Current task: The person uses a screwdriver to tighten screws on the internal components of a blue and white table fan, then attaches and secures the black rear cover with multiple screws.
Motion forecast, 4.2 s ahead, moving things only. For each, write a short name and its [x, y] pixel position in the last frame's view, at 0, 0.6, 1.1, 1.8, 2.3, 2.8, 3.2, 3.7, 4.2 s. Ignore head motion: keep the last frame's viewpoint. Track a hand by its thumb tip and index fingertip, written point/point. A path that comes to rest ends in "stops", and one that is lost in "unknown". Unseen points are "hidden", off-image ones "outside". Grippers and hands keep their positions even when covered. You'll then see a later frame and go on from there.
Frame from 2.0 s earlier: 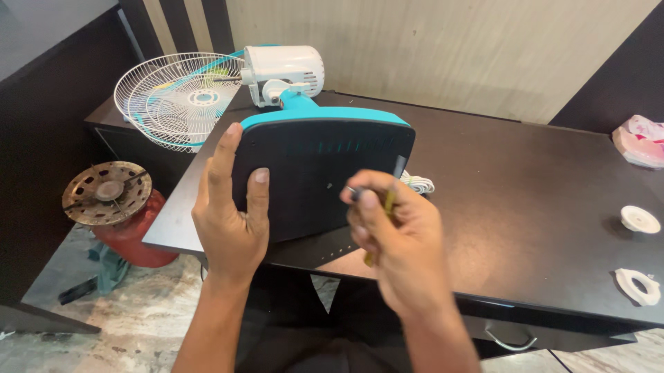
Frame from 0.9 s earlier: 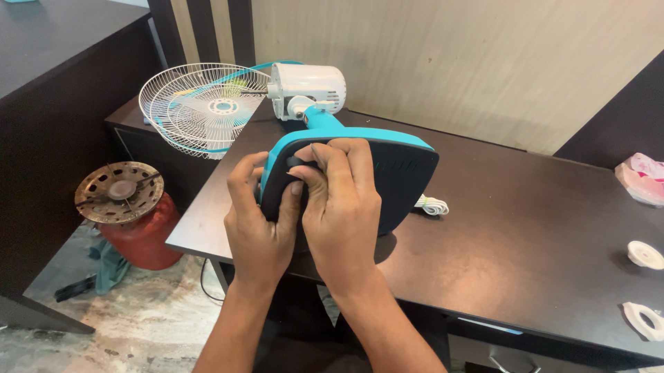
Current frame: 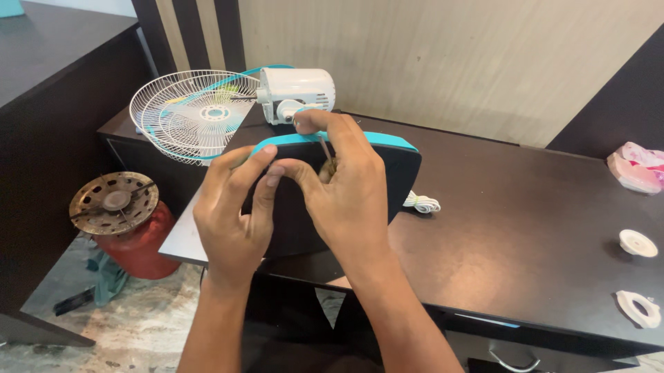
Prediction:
yellow-handled screwdriver: [331, 164] [438, 206] [438, 197] [310, 230] [309, 226] [280, 203] [289, 213] [298, 220] [294, 217]
left hand: [280, 172]/[269, 149] [275, 173]/[261, 160] [270, 177]/[249, 169] [272, 184]/[248, 169] stops
right hand: [277, 160]/[299, 119] [408, 174]/[431, 165] [418, 180]/[448, 149] [295, 225]/[299, 205] [291, 225]/[294, 197] [291, 231]/[284, 202] [273, 217]/[288, 200] [284, 224]/[296, 210] [272, 220]/[288, 190]

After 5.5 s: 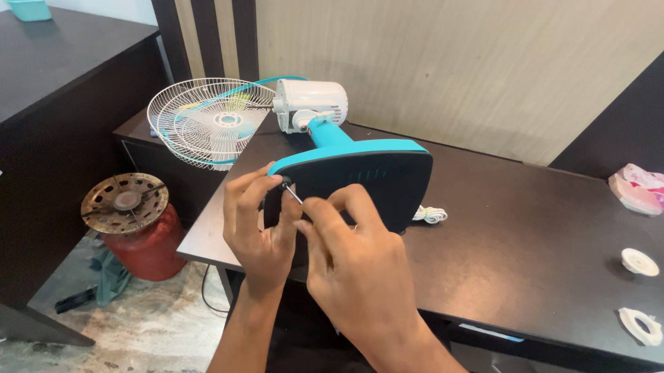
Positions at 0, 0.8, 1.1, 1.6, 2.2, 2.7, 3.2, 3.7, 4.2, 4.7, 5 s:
yellow-handled screwdriver: [301, 201] [308, 209] [302, 203] [317, 225] [322, 222] [326, 224] [339, 238] [327, 220] [322, 224] [328, 229] [325, 214]
left hand: [296, 191]/[275, 178] [303, 198]/[276, 179] [298, 191]/[279, 180] [302, 191]/[281, 179] [301, 192]/[281, 180] [304, 192]/[283, 179] stops
right hand: [302, 227]/[310, 205] [298, 214]/[307, 200] [306, 221]/[306, 209] [309, 224]/[311, 212] [305, 225]/[321, 204] [307, 226]/[335, 214] [310, 222]/[331, 226] [321, 229]/[336, 220] [315, 233]/[334, 231] [321, 237]/[338, 220] [333, 224]/[339, 214]

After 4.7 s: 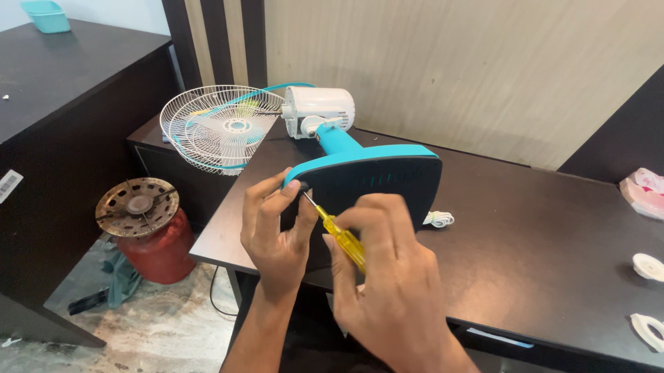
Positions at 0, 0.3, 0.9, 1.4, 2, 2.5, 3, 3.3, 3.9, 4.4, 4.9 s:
yellow-handled screwdriver: [336, 231] [334, 216] [337, 217] [338, 216] [334, 217] [331, 214] [336, 224] [337, 218] [344, 231] [341, 222] [346, 223]
right hand: [330, 239]/[347, 223] [341, 226]/[348, 217] [339, 232]/[343, 208] [342, 232]/[347, 210] [347, 236]/[342, 210] [343, 234]/[340, 209] [327, 230]/[341, 215] [331, 229]/[344, 210] [339, 245]/[357, 228] [332, 229]/[346, 215] [336, 231]/[351, 221]

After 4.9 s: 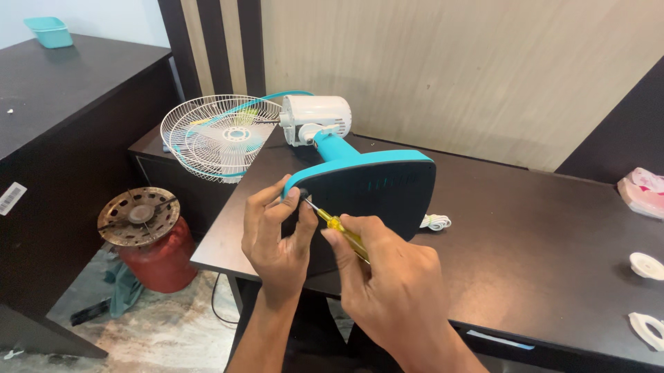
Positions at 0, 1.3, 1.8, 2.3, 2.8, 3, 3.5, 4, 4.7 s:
blue and white table fan with black base: [350, 183] [350, 183] [350, 184] [351, 182] [398, 183] [398, 183] [348, 186] [340, 188] [332, 191]
yellow-handled screwdriver: [338, 228] [329, 222] [335, 226] [338, 233] [573, 322] [658, 332] outside outside [544, 245]
black rubber foot: [304, 194] [300, 193] [301, 193] [297, 194] [291, 181] [289, 176] stops
black rubber foot: hidden hidden hidden hidden hidden hidden hidden outside [499, 223]
left hand: [312, 201]/[298, 192] [309, 201]/[295, 194] [311, 199]/[297, 192] [308, 201]/[289, 192] [371, 202]/[345, 193] [433, 187]/[420, 173] [420, 181]/[427, 126] [418, 175]/[420, 151] [416, 175]/[419, 152]
right hand: [328, 235]/[343, 225] [335, 243]/[338, 209] [324, 238]/[344, 238] [342, 244]/[337, 258] [554, 325]/[551, 318] [608, 317]/[610, 315] outside outside [510, 230]/[500, 221]

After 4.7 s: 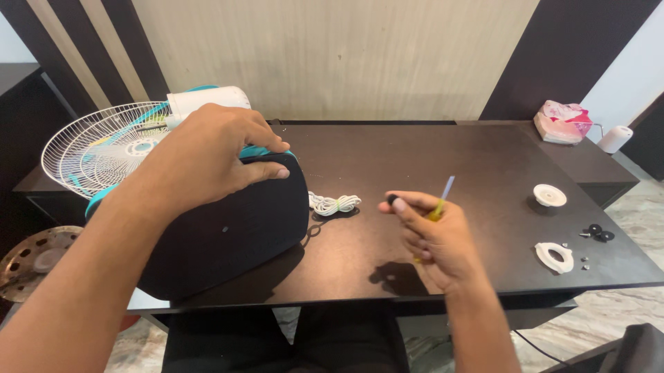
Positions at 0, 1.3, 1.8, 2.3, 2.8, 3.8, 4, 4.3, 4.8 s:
blue and white table fan with black base: [218, 205] [206, 190] stops
yellow-handled screwdriver: [436, 213] [627, 226] [603, 229] [469, 193] [361, 191] [357, 202] [351, 203] [354, 203] [362, 197]
black rubber foot: [393, 200] hidden hidden [355, 153] [276, 171] [289, 175] [290, 180] [294, 182] [320, 176]
small silver screw: hidden hidden hidden [412, 164] [290, 173] hidden hidden hidden hidden
left hand: [281, 177]/[282, 149] [394, 260]/[394, 249] [405, 222]/[400, 211] [359, 167]/[357, 149] [264, 180]/[270, 168] [287, 182]/[283, 174] [285, 184]/[282, 175] [288, 187]/[284, 177] [288, 186]/[266, 155]
right hand: [403, 205]/[395, 197] [598, 225]/[593, 220] [595, 230]/[597, 229] [424, 170]/[427, 155] [294, 182]/[298, 170] [295, 189]/[299, 183] [291, 190]/[302, 182] [291, 193]/[294, 176] [318, 183]/[321, 169]

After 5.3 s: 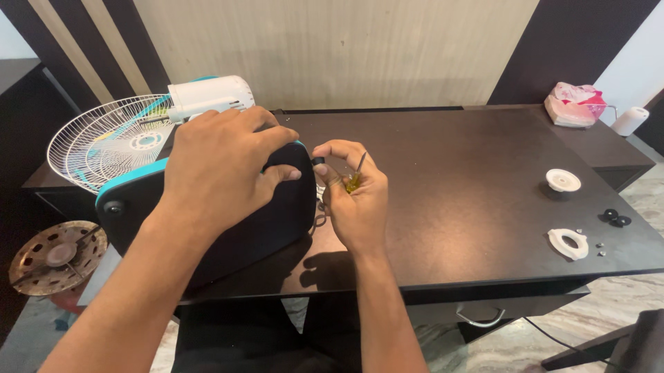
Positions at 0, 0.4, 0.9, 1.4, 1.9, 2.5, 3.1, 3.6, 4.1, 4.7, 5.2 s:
yellow-handled screwdriver: [354, 181] [336, 181] [335, 176] [334, 175] [342, 166] [335, 197] [336, 187] [325, 177] [332, 181] [329, 184] [329, 187]
black rubber foot: [319, 162] [300, 160] [296, 156] [297, 153] [294, 153] stops
left hand: [295, 175]/[289, 139] [292, 174]/[283, 139] [290, 169]/[278, 112] [291, 170]/[277, 121] [290, 166]/[291, 150] [285, 159]/[290, 148] stops
right hand: [316, 165]/[317, 158] [302, 159]/[296, 152] [302, 158]/[304, 153] [301, 155]/[303, 151] [298, 154]/[310, 138] [323, 205]/[335, 166] [319, 182]/[326, 163] [317, 180]/[316, 161] [318, 181]/[330, 175] [313, 185]/[330, 175] [312, 182]/[336, 175]

